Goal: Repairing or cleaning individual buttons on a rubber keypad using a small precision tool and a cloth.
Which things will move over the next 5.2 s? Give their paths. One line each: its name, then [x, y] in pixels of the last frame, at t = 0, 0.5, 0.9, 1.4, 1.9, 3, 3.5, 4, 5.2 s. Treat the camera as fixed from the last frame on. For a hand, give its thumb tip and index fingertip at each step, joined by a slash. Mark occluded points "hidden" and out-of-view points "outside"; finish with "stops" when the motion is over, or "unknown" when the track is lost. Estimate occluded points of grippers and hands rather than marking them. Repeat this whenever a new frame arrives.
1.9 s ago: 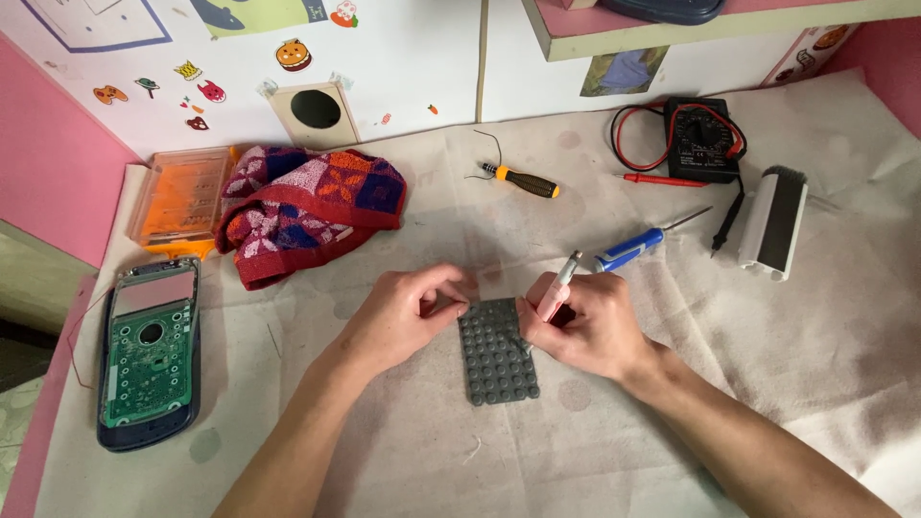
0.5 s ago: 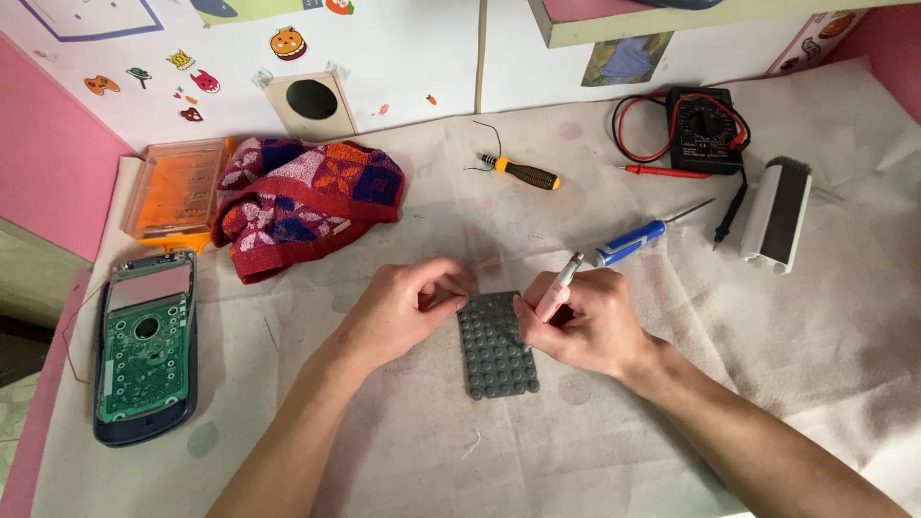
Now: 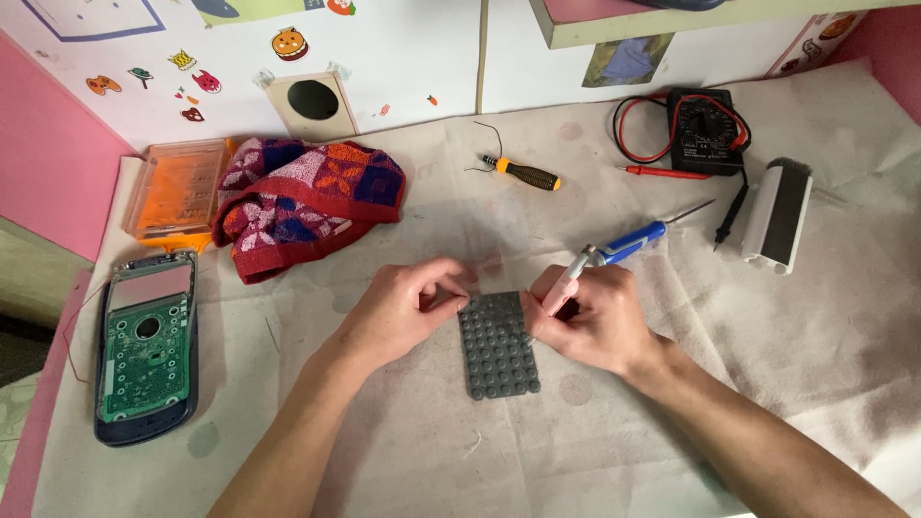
right hand: [522, 295]/[547, 317] [520, 296]/[544, 318] [516, 302]/[541, 322] [521, 300]/[545, 320] [518, 299]/[544, 322] [519, 300]/[543, 322] [513, 307]/[543, 329] [522, 299]/[549, 321] [510, 301]/[527, 319]

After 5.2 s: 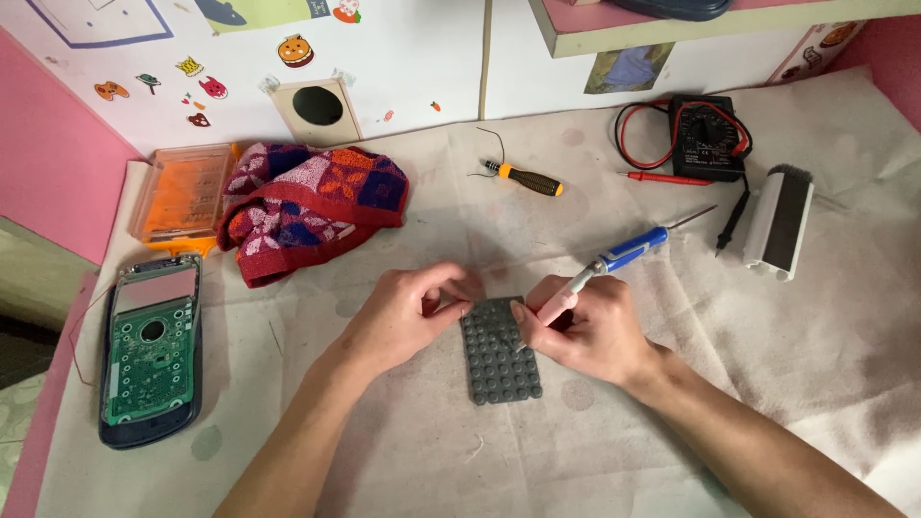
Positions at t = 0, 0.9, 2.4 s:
pink pen-shaped precision tool: [558, 304] [559, 305] [585, 278]
left hand: [466, 309]/[476, 283] [470, 312]/[478, 289] [338, 193]/[346, 176]
right hand: [513, 306]/[530, 324] [513, 309]/[530, 324] [544, 286]/[563, 302]

